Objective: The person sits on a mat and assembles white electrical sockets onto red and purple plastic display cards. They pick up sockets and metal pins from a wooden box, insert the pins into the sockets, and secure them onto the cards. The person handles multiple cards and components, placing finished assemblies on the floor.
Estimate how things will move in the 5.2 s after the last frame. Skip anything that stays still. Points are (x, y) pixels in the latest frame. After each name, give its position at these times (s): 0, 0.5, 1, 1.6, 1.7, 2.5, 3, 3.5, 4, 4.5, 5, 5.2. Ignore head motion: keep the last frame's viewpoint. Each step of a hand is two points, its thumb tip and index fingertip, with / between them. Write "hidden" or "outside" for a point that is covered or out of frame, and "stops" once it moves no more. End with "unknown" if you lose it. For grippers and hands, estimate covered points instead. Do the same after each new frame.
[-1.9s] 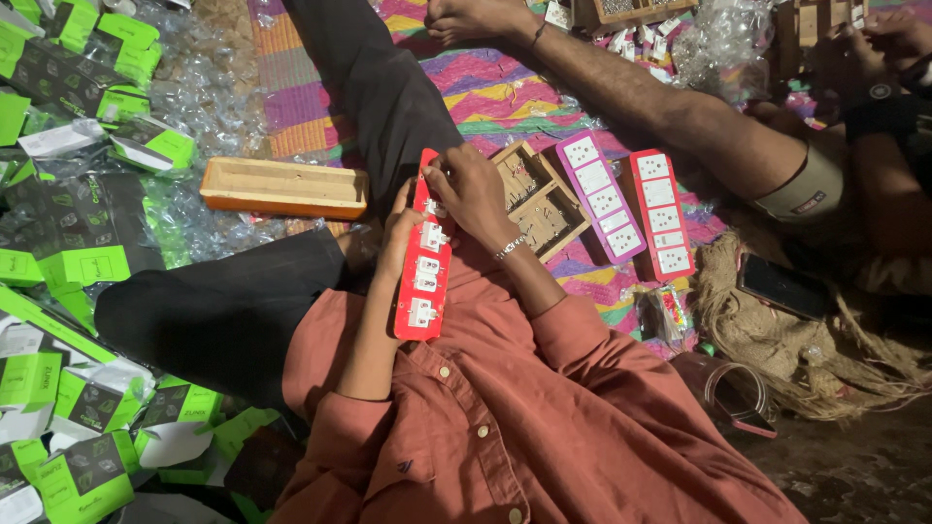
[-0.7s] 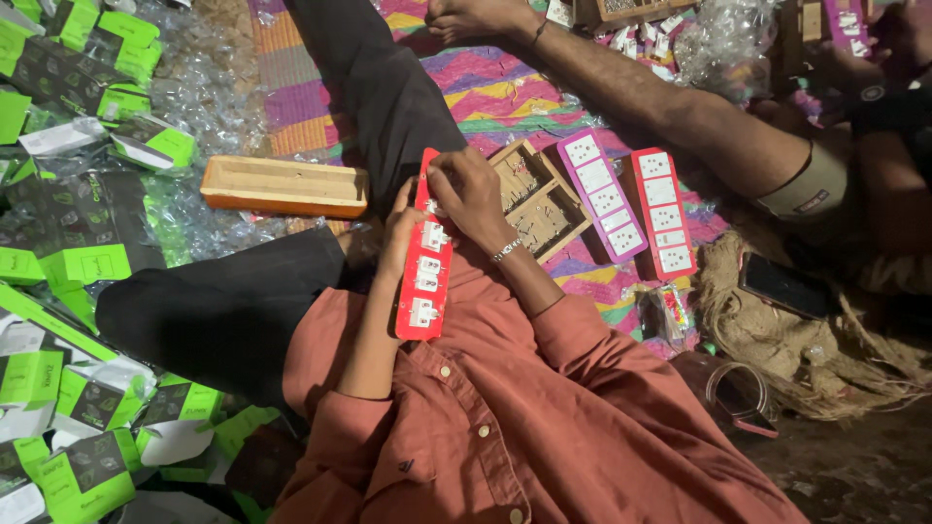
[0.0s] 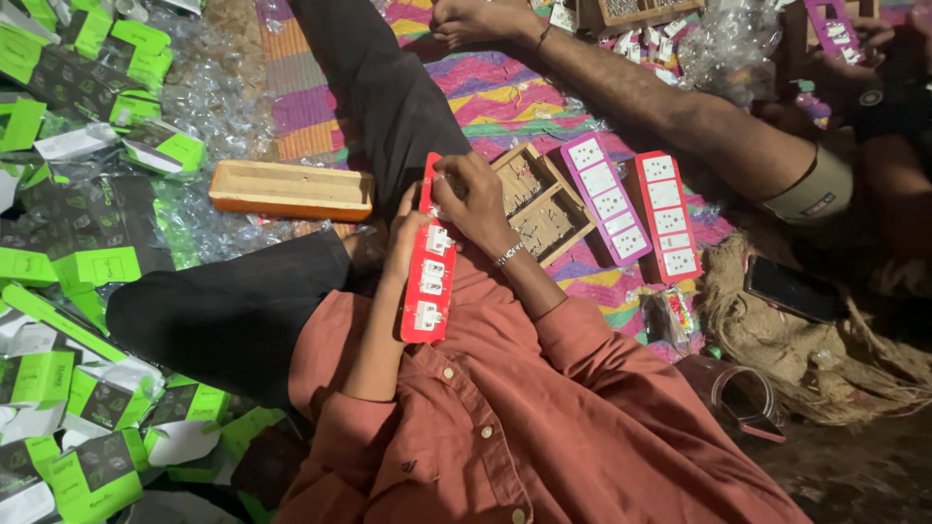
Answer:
red faceplate with white sockets: (431, 250) (434, 251) (433, 250) (432, 251) (434, 250) (433, 251) (432, 250) (448, 224) (478, 188) (434, 186) (456, 193) (460, 195)
left hand: (424, 214)/(430, 178) (426, 214)/(428, 182) (425, 212)/(424, 178) (423, 212)/(427, 178) (423, 216)/(425, 179) (425, 214)/(427, 179) (422, 214)/(425, 182) (475, 216)/(450, 168) (474, 259)/(427, 184) (336, 196)/(318, 163) (328, 229)/(298, 165) (338, 222)/(271, 152)
right hand: (436, 176)/(440, 165) (439, 171)/(444, 166) (437, 172)/(441, 168) (437, 180)/(440, 172) (438, 178)/(441, 171) (440, 171)/(444, 167) (439, 176)/(442, 169) (491, 160)/(454, 170) (502, 187)/(483, 172) (483, 160)/(449, 156) (499, 166)/(477, 159) (508, 166)/(481, 160)

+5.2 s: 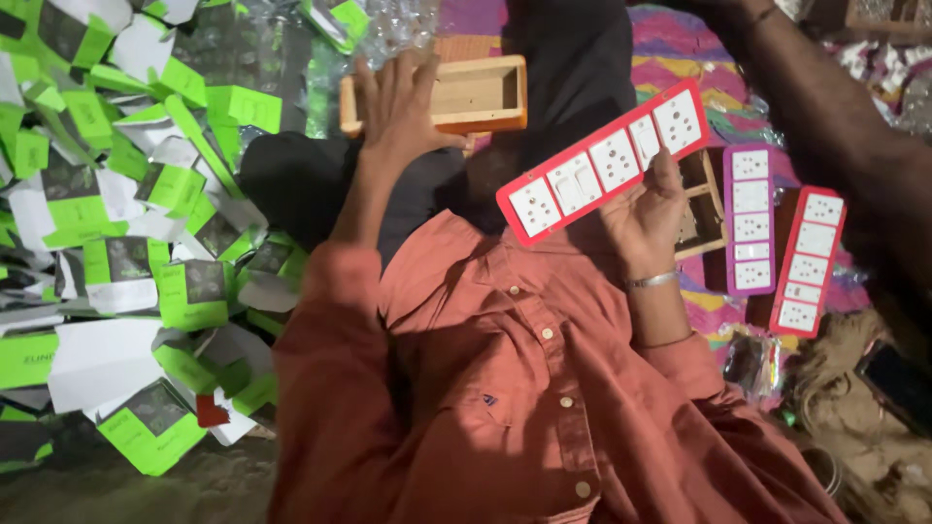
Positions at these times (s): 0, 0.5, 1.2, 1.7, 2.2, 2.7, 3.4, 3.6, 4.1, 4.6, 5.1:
red faceplate with white sockets: (604, 163) (692, 204) (619, 207) (608, 208) (606, 213) (595, 219) (734, 192) (837, 245) (822, 266) (769, 303) (769, 303)
long orange wooden box: (434, 96) (572, 215) (606, 209) (600, 223) (600, 227) (589, 231) (717, 202) (814, 252) (794, 268) (746, 292) (746, 292)
left hand: (467, 146)/(435, 51) (607, 247)/(616, 175) (549, 251)/(514, 171) (543, 247)/(507, 171) (545, 247)/(514, 176) (530, 248)/(509, 176) (475, 188)/(481, 166) (477, 188)/(484, 170) (477, 191)/(486, 181) (480, 190)/(488, 180) (454, 186)/(464, 173)
right hand: (671, 150)/(646, 133) (752, 219)/(716, 196) (691, 254)/(662, 247) (700, 197)/(710, 165) (696, 215)/(721, 182) (695, 205)/(669, 198) (818, 259)/(800, 233) (927, 327)/(895, 301) (863, 337)/(848, 316) (830, 316)/(831, 316) (615, 245)/(643, 215)

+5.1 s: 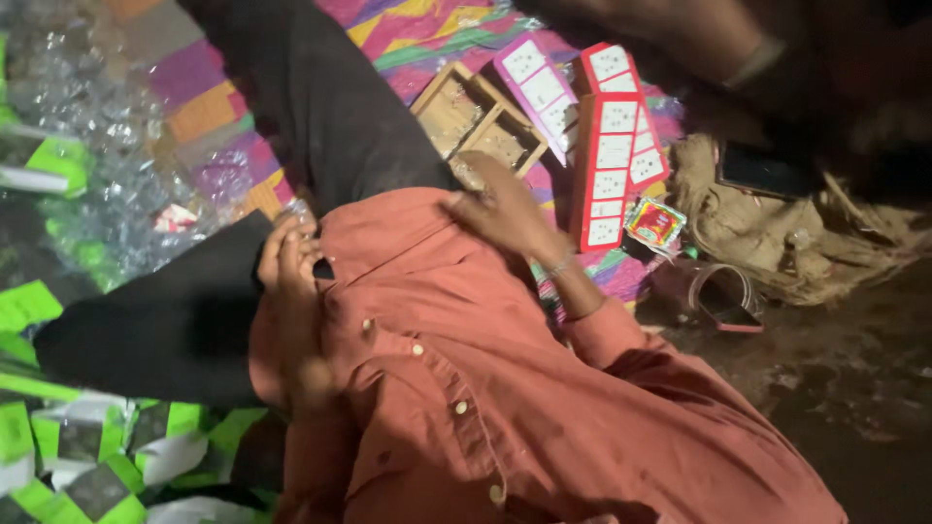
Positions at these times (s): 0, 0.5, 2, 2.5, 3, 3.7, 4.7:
left hand: (291, 234)/(295, 215) (285, 230)/(288, 210) (294, 225)/(299, 208) (287, 223)/(292, 207) (285, 226)/(290, 209) (298, 224)/(303, 211) (285, 225)/(278, 201)
right hand: (451, 203)/(462, 159) (398, 218)/(389, 156) (399, 213)/(391, 151) (396, 213)/(387, 152) (455, 190)/(440, 163) outside (433, 133)/(452, 88)

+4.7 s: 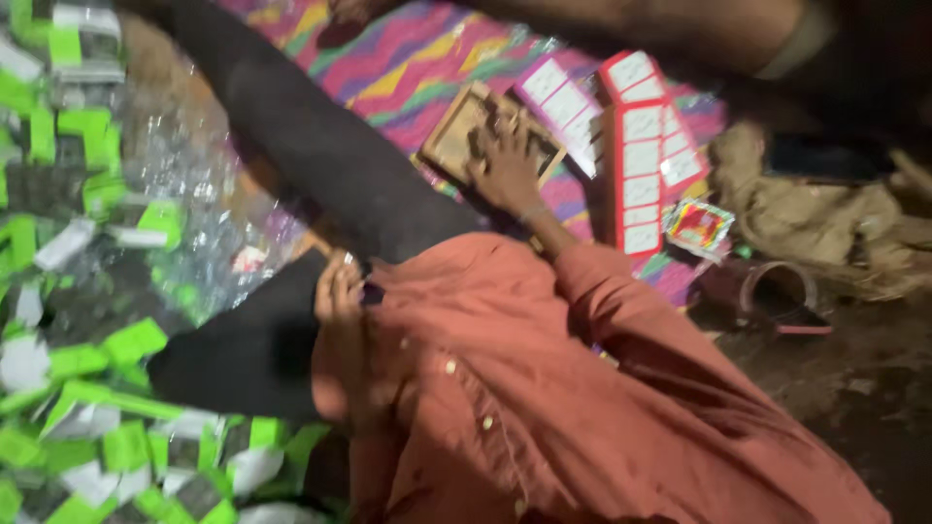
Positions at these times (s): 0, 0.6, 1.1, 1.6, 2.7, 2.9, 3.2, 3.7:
two-compartment wooden tray with a few screws: (491, 143) (437, 72) stops
left hand: (338, 259)/(331, 238) (297, 266)/(299, 253) (275, 135)/(237, 94) (301, 147)/(284, 115) (338, 152)/(330, 169) (343, 167)/(332, 178) (340, 175)/(326, 182) (335, 175)/(320, 181)
right hand: (465, 161)/(479, 117) (457, 94)/(476, 59) (526, 19)/(537, 21) (623, 17)/(608, 16) unknown

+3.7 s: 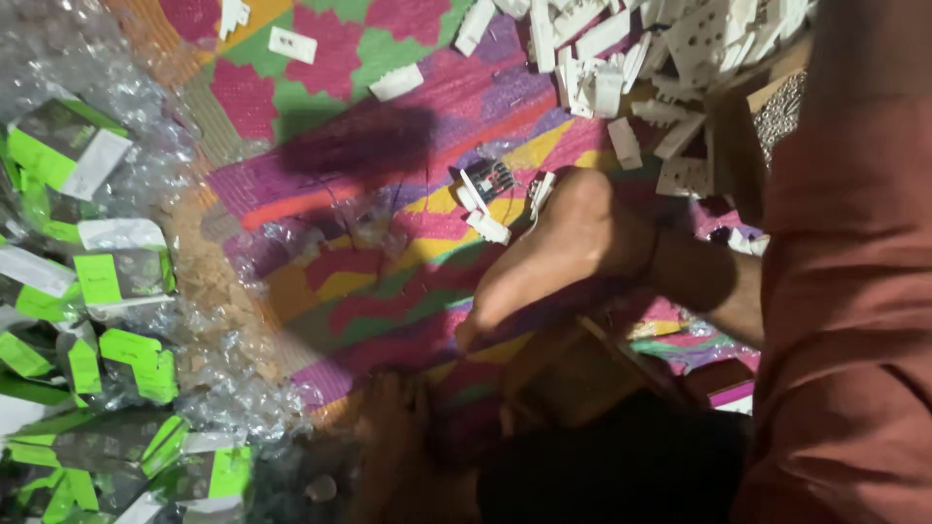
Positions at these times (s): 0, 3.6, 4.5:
left hand: (420, 386)/(403, 392) (430, 363)/(416, 372) (429, 356)/(414, 362)

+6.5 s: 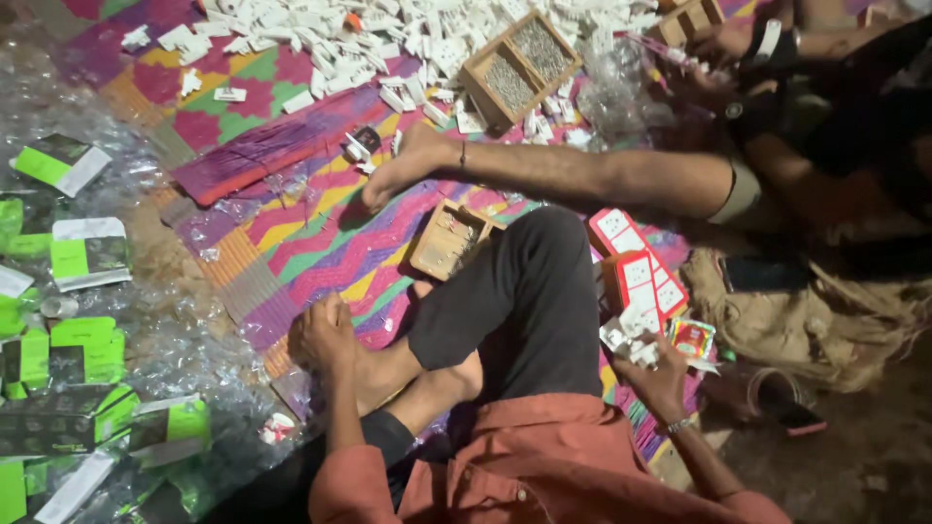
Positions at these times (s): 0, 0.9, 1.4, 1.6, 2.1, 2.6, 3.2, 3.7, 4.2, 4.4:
handful of white sockets and switches: (631, 335) (598, 308) stops
left hand: (346, 298)/(328, 297) (342, 306)/(333, 298) (376, 285)/(357, 279) (435, 324)/(411, 312) (461, 380)/(455, 390) (357, 229)/(346, 218) (424, 334)/(414, 332) (516, 342)/(504, 332) (309, 332)/(297, 336) (311, 295)/(305, 299)
right hand: (617, 357)/(633, 341) (587, 340)/(597, 317) (551, 371)/(568, 325) (553, 372)/(570, 327) (553, 370)/(570, 326) (552, 372)/(569, 328) (545, 381)/(561, 335) (754, 19)/(743, 12) (531, 217)/(518, 197) (532, 239)/(532, 218)

